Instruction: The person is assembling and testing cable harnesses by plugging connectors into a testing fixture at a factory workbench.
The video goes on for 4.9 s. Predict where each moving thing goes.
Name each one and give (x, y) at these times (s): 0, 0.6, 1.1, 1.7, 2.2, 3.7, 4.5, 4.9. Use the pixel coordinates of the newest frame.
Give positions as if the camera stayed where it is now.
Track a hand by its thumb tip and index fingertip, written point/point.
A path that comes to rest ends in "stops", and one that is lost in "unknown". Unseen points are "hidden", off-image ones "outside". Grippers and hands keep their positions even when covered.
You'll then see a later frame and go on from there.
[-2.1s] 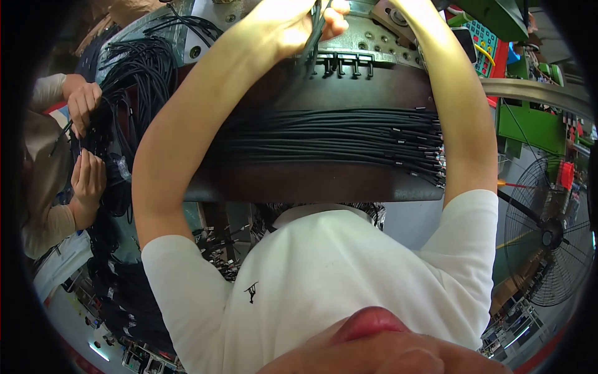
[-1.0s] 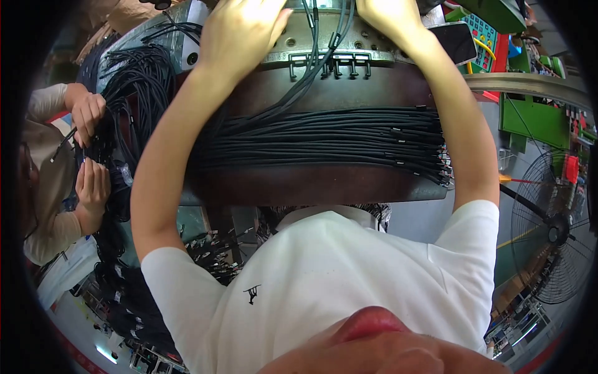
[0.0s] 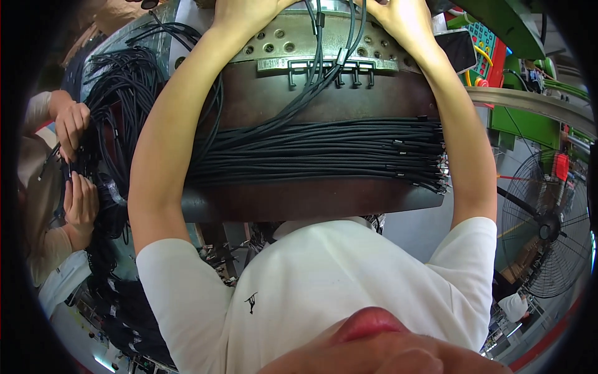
slotted metal fixture bar: (327, 65) (327, 65) (327, 65) (327, 65) (327, 65) (370, 99) (389, 103) (343, 123)
slotted metal fixture bar: (329, 6) (327, 5) (315, 2) (315, 2) hidden hidden hidden hidden
bunch of black cables: hidden hidden hidden hidden hidden hidden (424, 174) (332, 170)
left hand: outside outside (273, 34)/(263, 2) (229, 202)/(227, 189) (227, 196)/(226, 184) (235, 142)/(227, 131) (448, 189)/(441, 201) (337, 152)/(350, 167)
right hand: outside outside (405, 39)/(409, 17) (395, 187)/(395, 183) (399, 182)/(399, 177) (357, 93)/(388, 89) (394, 176)/(394, 169) (364, 119)/(363, 101)

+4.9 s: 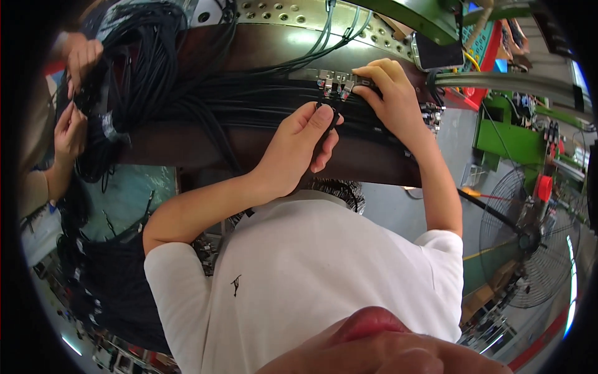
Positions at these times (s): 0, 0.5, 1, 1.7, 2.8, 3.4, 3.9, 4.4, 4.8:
slotted metal fixture bar: (338, 79) (321, 75) (330, 77) (336, 79) (349, 79) stops
slotted metal fixture bar: hidden hidden hidden hidden hidden hidden outside outside (288, 7)
bunch of black cables: (308, 59) (308, 59) (308, 59) (308, 59) (308, 59) (308, 59) (324, 45) (293, 25) (156, 25)
bunch of black cables: (322, 122) (296, 117) (309, 127) (321, 138) (360, 130) (339, 147) stops
left hand: (330, 106)/(339, 124) (291, 76)/(316, 91) (321, 97)/(336, 122) (333, 105)/(345, 134) (366, 138)/(349, 160) outside outside/(366, 19) (299, 9)/(277, 36) outside/(145, 18)
right hand: (355, 91)/(357, 74) (336, 79)/(334, 71) (343, 81)/(337, 70) (356, 85)/(344, 68) (381, 86)/(384, 78) (380, 90)/(381, 84) outside (394, 4)/outside outside/(323, 6)

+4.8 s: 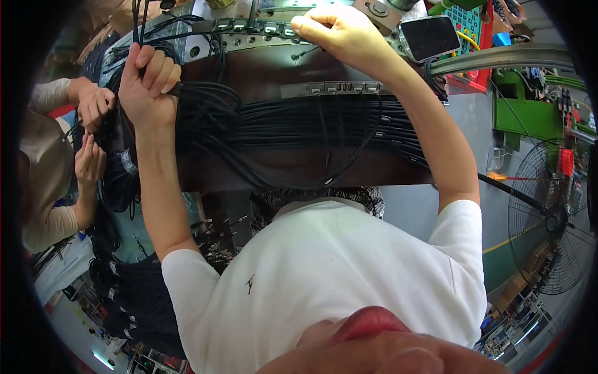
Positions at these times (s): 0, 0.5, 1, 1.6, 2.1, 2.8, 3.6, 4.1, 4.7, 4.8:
slotted metal fixture bar: (336, 89) (336, 89) (336, 89) (336, 89) (323, 44) (307, 1) (314, 4) (319, 4) (310, 2) (310, 2)
slotted metal fixture bar: (266, 29) (299, 43) (297, 34) (301, 42) stops
bunch of black cables: (149, 70) (223, 50) (228, 62) (218, 60) stops
bunch of black cables: (336, 159) (336, 159) (336, 159) (336, 159) (306, 72) (298, 63) (305, 63) stops
left hand: (132, 47)/(137, 68) (220, 13)/(227, 43) (224, 23)/(234, 60) (147, 35)/(160, 34) (323, 38)/(337, 60) outside outside outside (234, 185)/(231, 177) (234, 182)/(231, 175)
right hand: (287, 18)/(296, 21) (318, 28)/(307, 40) (309, 27)/(307, 37) (342, 60)/(343, 40) outside outside outside outside (399, 178)/(403, 166) (395, 176)/(400, 163)

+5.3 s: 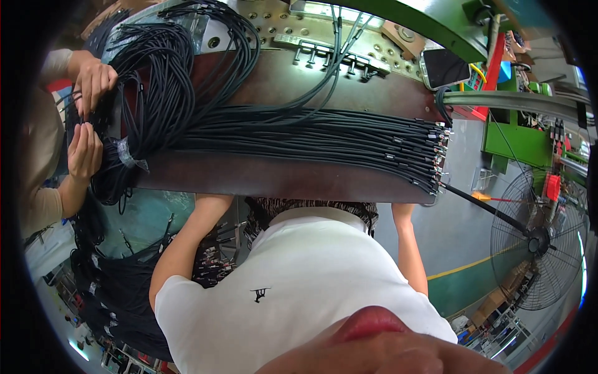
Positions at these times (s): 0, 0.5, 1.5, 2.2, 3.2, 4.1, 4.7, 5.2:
slotted metal fixture bar: (333, 51) (333, 51) (347, 61) (365, 79) (342, 77) (338, 102) (347, 100) (353, 104)
bunch of black cables: hidden hidden hidden (402, 166) (334, 136) (320, 150) (334, 163) (365, 168)
left hand: (232, 176)/(229, 168) (283, 234)/(291, 220) (306, 67)/(302, 55) (281, 131)/(274, 116) (336, 131)/(350, 137) (316, 117)/(335, 134) (333, 131)/(358, 154) (373, 164)/(373, 201)
right hand: (394, 184)/(395, 177) (468, 161)/(473, 150) (381, 67)/(389, 66) (395, 181)/(397, 171) (370, 85)/(368, 71) (340, 106)/(343, 98) (361, 104)/(361, 99) (385, 104)/(385, 101)

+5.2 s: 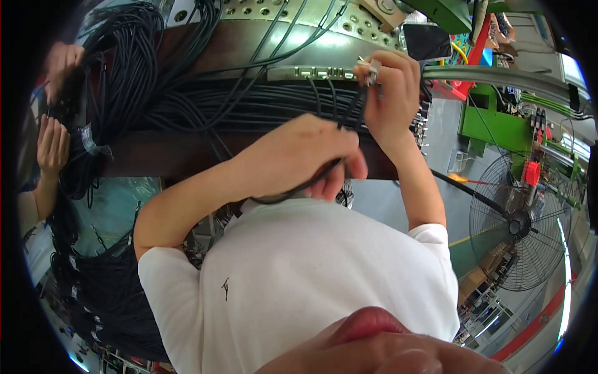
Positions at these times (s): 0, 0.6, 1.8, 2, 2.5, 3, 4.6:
slotted metal fixture bar: hidden hidden hidden hidden outside outside (335, 19)
slotted metal fixture bar: (322, 73) (322, 73) (322, 73) (322, 73) (322, 73) (322, 73) outside
bunch of black cables: (266, 62) (266, 62) (316, 25) (315, 21) (308, 26) (240, 69) (200, 35)
bunch of black cables: (341, 140) (337, 140) (329, 151) (329, 151) (329, 151) (329, 151) (301, 43)
left hand: (350, 135)/(350, 176) (356, 120)/(350, 159) outside/(351, 16) outside/(347, 12) outside/(345, 16) (238, 37)/(223, 76) outside
right hand: (363, 74)/(364, 70) (377, 78)/(367, 61) outside outside outside (335, 9)/(335, 7) outside

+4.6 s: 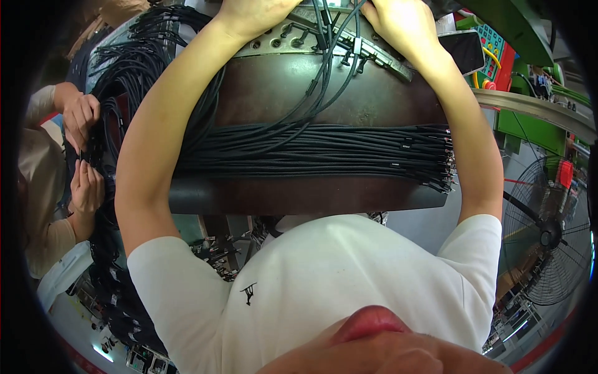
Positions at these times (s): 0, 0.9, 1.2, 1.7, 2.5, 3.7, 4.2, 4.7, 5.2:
slotted metal fixture bar: (353, 43) (353, 43) (353, 43) (353, 43) (353, 43) (374, 49) (361, 83) (362, 125) (349, 121)
bunch of black cables: hidden hidden hidden hidden hidden hidden (440, 185) (353, 168) (329, 172)
left hand: outside outside (271, 221)/(280, 199) (231, 194)/(231, 184) (265, 219)/(268, 207) (292, 153)/(271, 138) (449, 202)/(436, 190) (360, 155)/(375, 168) (322, 151)/(347, 160)
right hand: (374, 3)/outside (380, 1)/outside (497, 168)/(504, 150) (402, 186)/(402, 182) (476, 166)/(474, 157) (417, 91)/(417, 70) (388, 87)/(379, 75) (398, 133)/(395, 118) (361, 119)/(362, 114)

